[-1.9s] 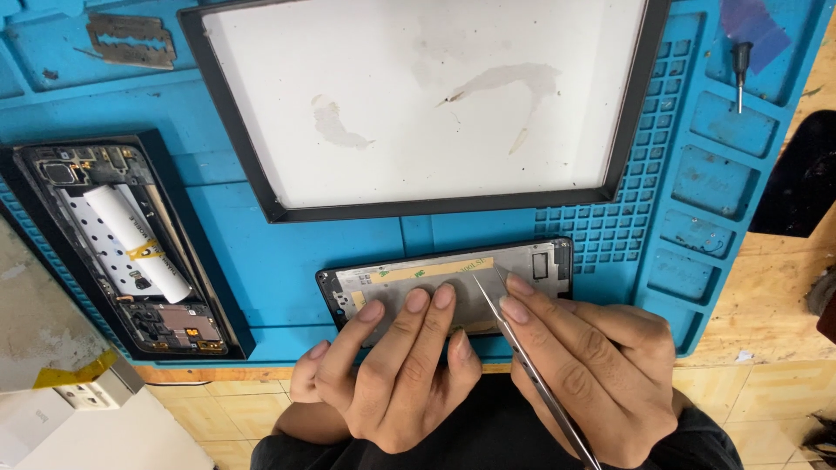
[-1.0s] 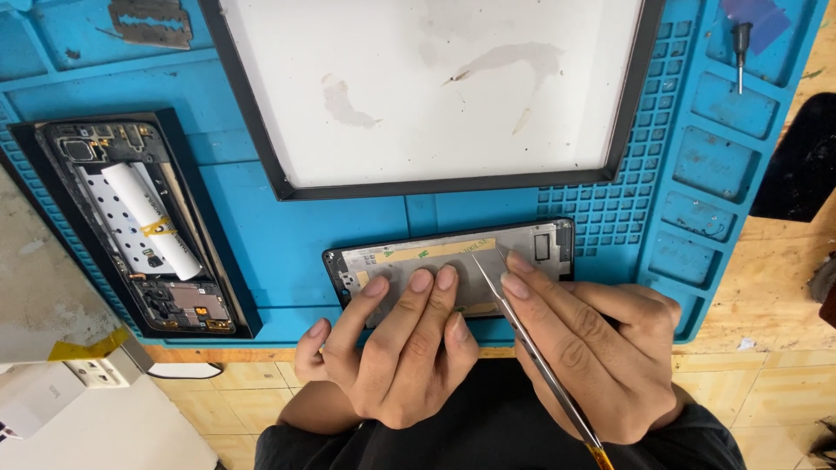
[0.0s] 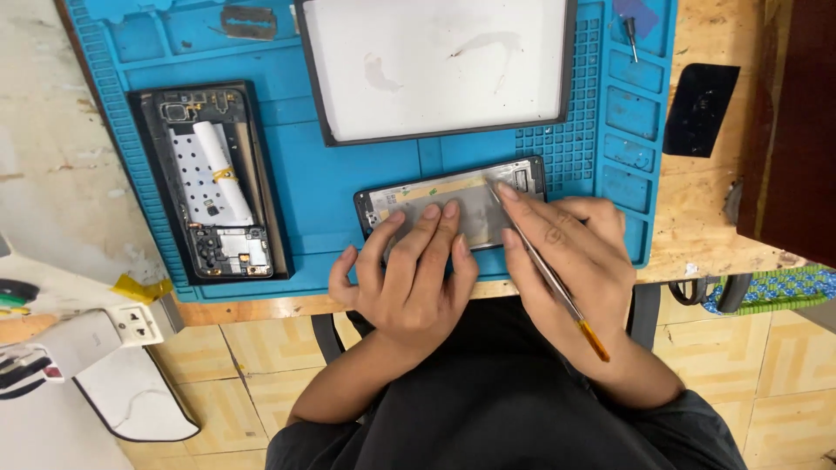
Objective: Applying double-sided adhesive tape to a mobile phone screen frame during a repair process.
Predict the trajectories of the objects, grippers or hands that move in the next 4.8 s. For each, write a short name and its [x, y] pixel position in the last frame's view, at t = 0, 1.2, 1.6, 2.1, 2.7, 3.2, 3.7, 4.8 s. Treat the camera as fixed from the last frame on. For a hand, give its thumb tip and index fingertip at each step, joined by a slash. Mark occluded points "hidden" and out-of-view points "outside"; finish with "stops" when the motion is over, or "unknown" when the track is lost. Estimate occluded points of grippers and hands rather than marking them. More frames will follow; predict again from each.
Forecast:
metal tweezers with amber-taped end: [550, 274] [557, 299] [534, 426] [613, 315] [573, 315] [576, 313] stops
long beige adhesive tape strip: [440, 189] [435, 196] [391, 304] [424, 292] hidden hidden hidden hidden
left hand: [452, 229]/[453, 211] [456, 248]/[420, 247] [400, 321]/[320, 339] [475, 281]/[487, 263] [458, 258]/[449, 237] [481, 255]/[477, 237] stops
right hand: [505, 224]/[506, 192] [495, 246]/[487, 232] [441, 373]/[433, 359] [565, 282]/[571, 266] [525, 269]/[532, 259] [527, 267]/[532, 255] stops

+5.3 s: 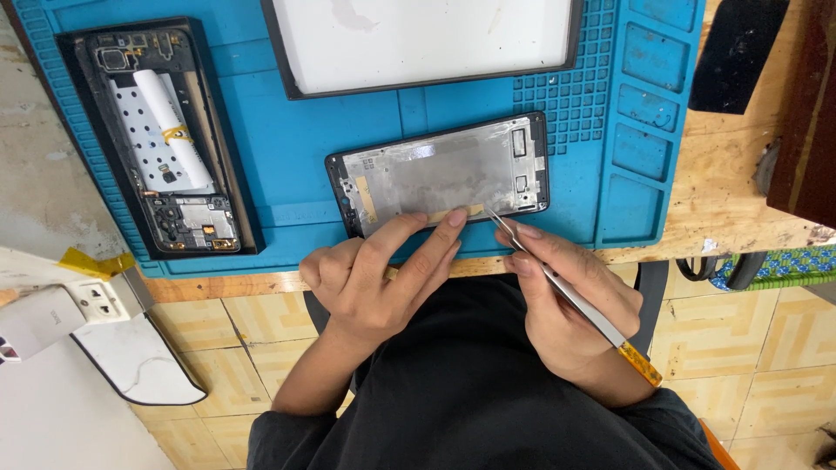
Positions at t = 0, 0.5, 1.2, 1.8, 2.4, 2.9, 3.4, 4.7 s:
metal tweezers with amber-taped end: [575, 299] [572, 297] [575, 294] [570, 298] [522, 334] [552, 354] [611, 333] [586, 403]
long beige adhesive tape strip: [438, 217] [438, 217] [438, 217] [439, 217] [414, 232] [425, 238] [435, 225] [448, 219]
left hand: [461, 227]/[459, 213] [462, 224]/[459, 213] [461, 234]/[457, 214] [466, 231]/[456, 217] [446, 278]/[376, 225] [415, 283]/[352, 253] [432, 268]/[397, 248] [372, 355]/[349, 343]
right hand: [515, 246]/[527, 231] [512, 246]/[524, 230] [510, 251]/[519, 231] [504, 255]/[504, 240] [457, 299]/[450, 285] [491, 309]/[496, 280] [561, 277]/[565, 258] [534, 375]/[488, 362]

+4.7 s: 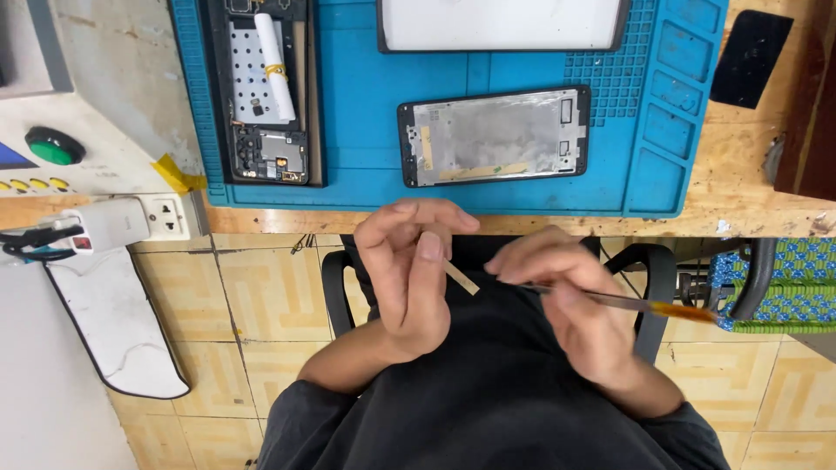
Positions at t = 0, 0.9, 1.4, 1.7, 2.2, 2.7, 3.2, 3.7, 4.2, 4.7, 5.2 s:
metal tweezers with amber-taped end: [611, 300] [562, 282] [519, 315] [492, 288] [512, 135] [498, 112] [498, 119] [491, 118] stops
long beige adhesive tape strip: [451, 270] [477, 262] [474, 257] [423, 214] [447, 77] [446, 66] [449, 70] [446, 69] [444, 68] stops
left hand: [425, 241]/[414, 214] [462, 256]/[455, 224] [440, 253]/[432, 212] [424, 223]/[417, 178] [401, 118]/[401, 107] [427, 113]/[427, 99] [427, 111]/[426, 94] [427, 110]/[425, 96] [425, 109]/[424, 96] [424, 106]/[423, 95] [437, 114]/[439, 86]
right hand: [565, 276]/[521, 271] [497, 265]/[485, 263] [467, 269]/[446, 261] [456, 232]/[438, 226] [473, 113]/[463, 84] [469, 101]/[460, 79] [474, 106]/[461, 85] [467, 103]/[458, 84] [464, 103]/[456, 84] [462, 104]/[456, 83] [470, 95]/[458, 79]

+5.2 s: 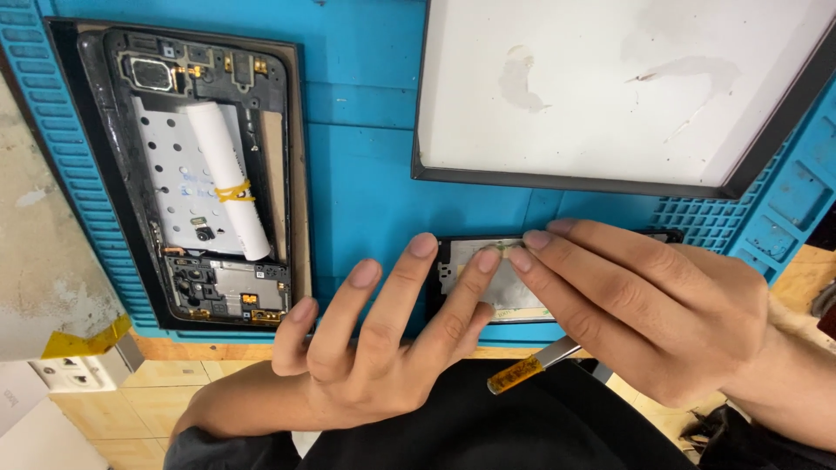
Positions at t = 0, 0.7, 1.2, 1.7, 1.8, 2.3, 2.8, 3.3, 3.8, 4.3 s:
metal tweezers with amber-taped end: [572, 345] [631, 343] [631, 342] [631, 341] [629, 343] [626, 348] [646, 345] outside [754, 339] hidden
long beige adhesive tape strip: [512, 253] [533, 250] [533, 248] [533, 247] [533, 248] [534, 248] [533, 246] [534, 250] [527, 241] [527, 241]
left hand: [492, 316]/[488, 254] [504, 298]/[496, 254] [500, 307]/[497, 253] [501, 303]/[497, 254] [500, 304]/[497, 255] [509, 297]/[506, 256] [559, 336]/[533, 254] [611, 367]/[581, 259] [660, 385]/[655, 290] outside
right hand: [540, 292]/[520, 256] [594, 282]/[580, 253] [593, 288]/[576, 251] [598, 288]/[577, 252] [597, 285]/[576, 252] [605, 290]/[584, 253] [624, 276]/[602, 254] [820, 270]/[795, 234] [796, 275]/[784, 264] outside

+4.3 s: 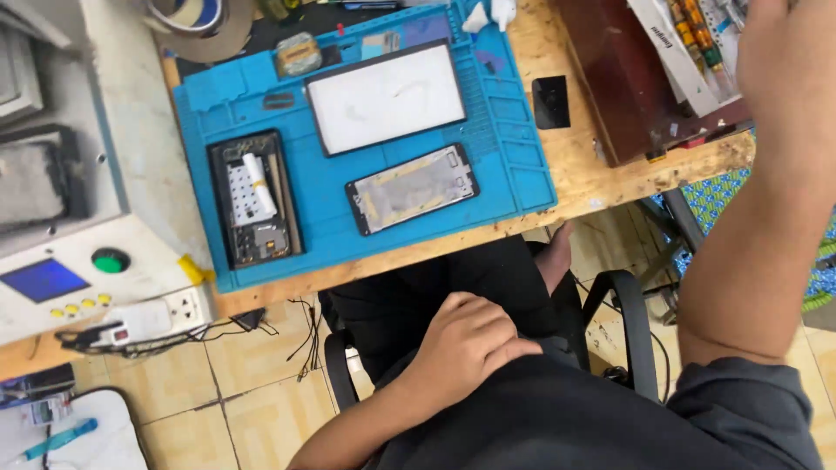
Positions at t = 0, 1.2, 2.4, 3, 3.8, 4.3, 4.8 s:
phone screen frame with silver plate: [411, 189] [416, 193] [390, 371] [336, 318] [242, 215] [247, 232] [252, 240]
left hand: [537, 340]/[504, 341] [390, 390]/[375, 355] [381, 423]/[385, 411] [311, 406]/[303, 356] [388, 350]/[352, 335] [263, 365]/[246, 347] outside
right hand: outside/[768, 33] [430, 253]/[397, 194] [410, 414]/[384, 382] [362, 369]/[351, 338] [243, 247]/[263, 217] [259, 245]/[280, 205] [308, 233]/[296, 222]

